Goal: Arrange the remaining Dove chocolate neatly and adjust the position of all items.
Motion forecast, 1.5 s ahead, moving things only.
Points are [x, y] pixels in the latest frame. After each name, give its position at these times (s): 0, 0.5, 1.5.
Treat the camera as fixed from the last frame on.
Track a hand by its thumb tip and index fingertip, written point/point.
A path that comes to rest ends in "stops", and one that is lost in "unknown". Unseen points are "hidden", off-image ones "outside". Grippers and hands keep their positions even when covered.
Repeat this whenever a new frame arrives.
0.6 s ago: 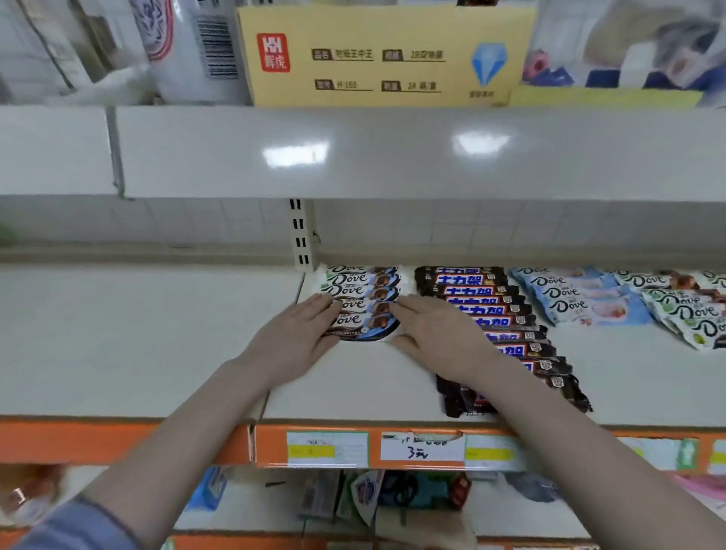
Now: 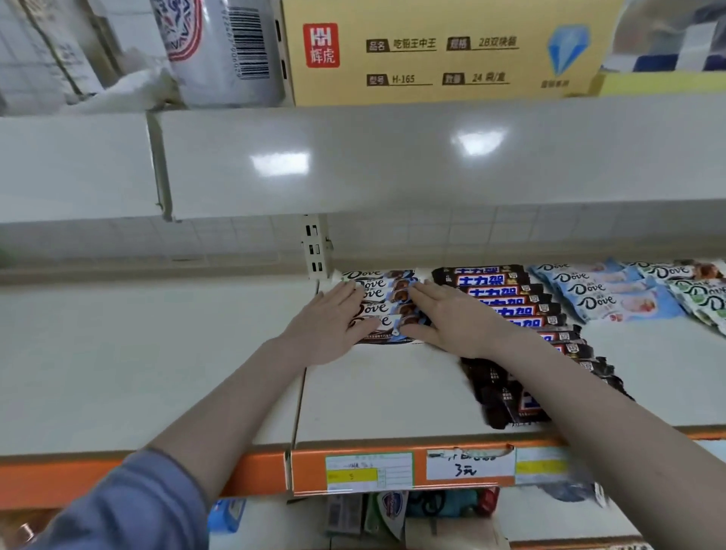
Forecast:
stack of white and brown Dove chocolate bars: [382, 305] [384, 305] [423, 306]
left hand: [375, 319]/[362, 282] [382, 316]/[366, 280] [609, 320]/[564, 281]
right hand: [399, 325]/[406, 282] [392, 310]/[396, 278] [672, 323]/[666, 308]

